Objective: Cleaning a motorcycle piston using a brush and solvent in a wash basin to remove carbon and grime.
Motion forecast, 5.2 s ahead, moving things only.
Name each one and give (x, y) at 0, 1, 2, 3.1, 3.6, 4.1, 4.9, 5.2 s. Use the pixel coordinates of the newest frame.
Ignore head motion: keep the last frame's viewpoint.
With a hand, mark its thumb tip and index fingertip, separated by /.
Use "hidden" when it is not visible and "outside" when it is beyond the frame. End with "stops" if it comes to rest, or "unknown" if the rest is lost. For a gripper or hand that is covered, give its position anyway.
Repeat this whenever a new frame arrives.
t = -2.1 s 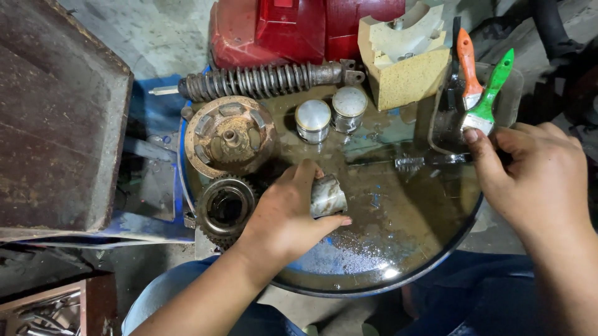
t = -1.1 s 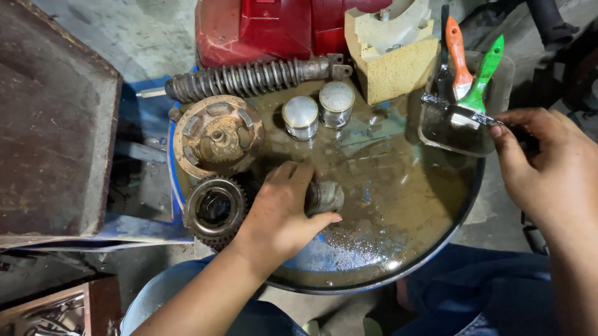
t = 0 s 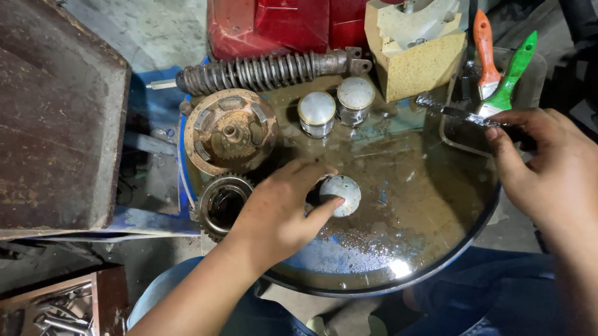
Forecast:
thin black scrub brush: (470, 118) (453, 129) (453, 129) (494, 144) (482, 153) (482, 153) (455, 145) (444, 143)
left hand: (338, 202)/(334, 172) (339, 219)/(338, 170) (342, 222)/(349, 173) (346, 210)/(338, 155) (349, 212)/(344, 164) (346, 215)/(342, 170) stops
right hand: (496, 131)/(498, 119) (479, 144)/(482, 130) (474, 146)/(480, 132) (501, 156)/(503, 140) (529, 104)/(532, 102) (510, 68)/(528, 85) (459, 117)/(467, 128) (472, 106)/(472, 120)

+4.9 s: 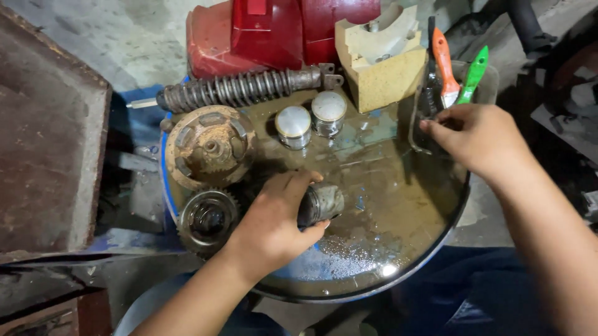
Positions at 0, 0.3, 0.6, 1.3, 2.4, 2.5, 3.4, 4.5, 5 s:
grimy metal piston: (321, 203) (321, 204) (322, 204) (320, 203) (316, 197) (317, 198) (315, 191) stops
thin black scrub brush: (429, 152) (414, 149) (417, 158) stops
green-handled paintbrush: (469, 89) (469, 89) (464, 100) (486, 104) (515, 91) (519, 90) (395, 151) (410, 147) (417, 139)
left hand: (324, 225)/(320, 180) (323, 226)/(320, 180) (326, 226)/(321, 182) (325, 223)/(312, 176) (320, 215)/(310, 175) (321, 215)/(308, 173) (329, 213)/(309, 172) (328, 209)/(309, 162) (328, 208)/(309, 162)
right hand: (424, 125)/(433, 134) (434, 115)/(437, 127) (464, 91)/(484, 88) (473, 112)/(475, 112) (501, 89)/(503, 94) (503, 86)/(502, 90) (393, 147)/(390, 146) (405, 144)/(406, 141) (410, 135)/(407, 137)

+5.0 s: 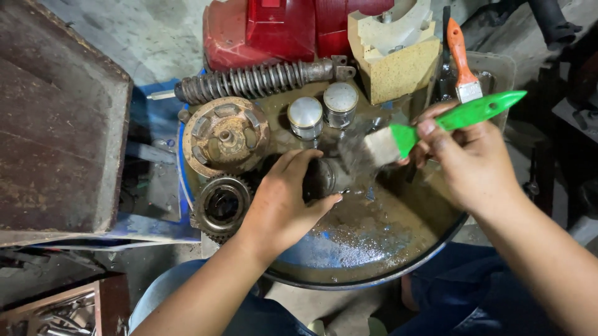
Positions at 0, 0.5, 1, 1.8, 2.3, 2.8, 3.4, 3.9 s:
grimy metal piston: (326, 177) (333, 187) (320, 193) (325, 195) stops
green-handled paintbrush: (428, 129) (442, 121) (438, 126) (426, 155) (406, 171) (402, 191) (410, 194) (400, 179)
left hand: (338, 199)/(320, 154) (341, 208)/(322, 166) (332, 211)/(319, 168) (323, 213)/(336, 186) (330, 216)/(326, 179) (327, 220)/(324, 180) (335, 215)/(324, 183) (330, 219)/(330, 173)
right hand: (422, 126)/(419, 129) (432, 116)/(429, 119) (427, 124)/(427, 123) (421, 150)/(417, 151) (400, 172)/(395, 165) (397, 193)/(390, 189) (403, 195)/(395, 193) (394, 187)/(387, 174)

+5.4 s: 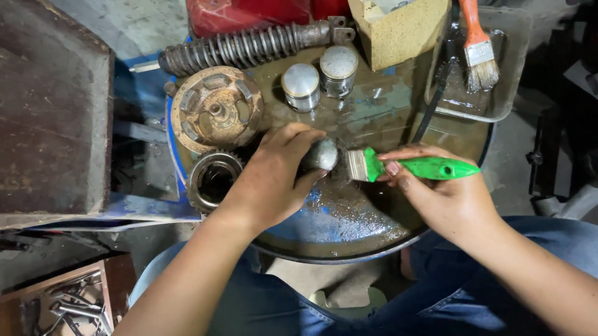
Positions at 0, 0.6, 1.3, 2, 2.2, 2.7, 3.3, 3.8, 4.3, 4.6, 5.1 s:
grimy metal piston: (320, 155) (320, 152) (323, 152) (324, 157) (322, 157) (319, 152) (316, 135) (322, 143) (325, 142) (321, 142) (320, 141)
green-handled paintbrush: (400, 167) (429, 143) (388, 188) (406, 176) (410, 168) (440, 137) (432, 136) (438, 132) (435, 133) (433, 139) (429, 149)
left hand: (320, 173)/(323, 136) (322, 168)/(313, 123) (323, 174)/(321, 136) (324, 180)/(324, 135) (329, 178)/(326, 131) (328, 172)/(316, 122) (315, 148)/(300, 112) (327, 160)/(315, 117) (328, 159)/(316, 117) (333, 161)/(318, 118) (333, 161)/(315, 117)
right hand: (392, 171)/(385, 166) (421, 142)/(412, 137) (377, 191)/(373, 183) (395, 175)/(396, 171) (400, 166)/(397, 166) (434, 128)/(438, 132) (429, 129)/(428, 132) (437, 122)/(443, 125) (431, 123)/(431, 128) (432, 132)/(427, 132) (421, 145)/(419, 142)

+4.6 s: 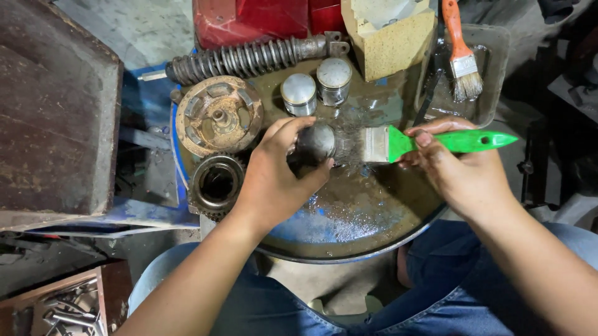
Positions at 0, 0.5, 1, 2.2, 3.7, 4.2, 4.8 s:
grimy metal piston: (318, 144) (316, 144) (309, 140) (320, 145) (352, 170) (325, 155) (319, 153)
green-handled paintbrush: (422, 143) (418, 152) (412, 155) (426, 144) (437, 137) (440, 140) (432, 150)
left hand: (328, 161)/(315, 122) (329, 162)/(312, 121) (317, 153)/(303, 121) (327, 161)/(315, 126) (353, 193)/(348, 148) (332, 177)/(322, 135) (333, 172)/(314, 136)
right hand: (421, 135)/(416, 137) (411, 148)/(409, 145) (403, 153)/(400, 153) (423, 137)/(425, 139) (433, 125)/(432, 128) (435, 130)/(434, 135) (425, 145)/(426, 147)

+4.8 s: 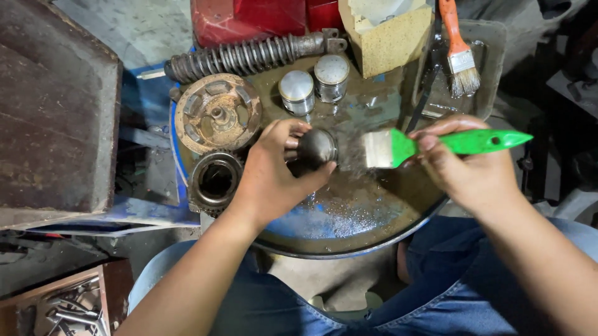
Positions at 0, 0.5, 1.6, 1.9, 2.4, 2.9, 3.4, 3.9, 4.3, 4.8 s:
grimy metal piston: (318, 148) (311, 141) (330, 147) (328, 146) (322, 136) (319, 130) (318, 127) (319, 128) (321, 129) (317, 133)
green-handled paintbrush: (430, 145) (420, 151) (438, 133) (430, 139) (426, 137) (420, 144) (420, 145) (430, 142) (428, 135) (428, 141)
left hand: (331, 167)/(312, 132) (326, 157)/(303, 129) (339, 169)/(315, 131) (337, 167)/(313, 129) (324, 151)/(305, 119) (317, 138)/(300, 134) (311, 135)/(298, 129) (322, 142)/(299, 127) (322, 145)/(297, 129) (329, 151)/(301, 124)
right hand: (422, 140)/(424, 142) (409, 146)/(405, 146) (428, 124)/(428, 125) (418, 131)/(414, 137) (416, 129)/(412, 130) (409, 139)/(407, 140) (409, 141)/(407, 142) (420, 135)/(417, 138) (418, 131)/(417, 134) (418, 136)/(416, 136)

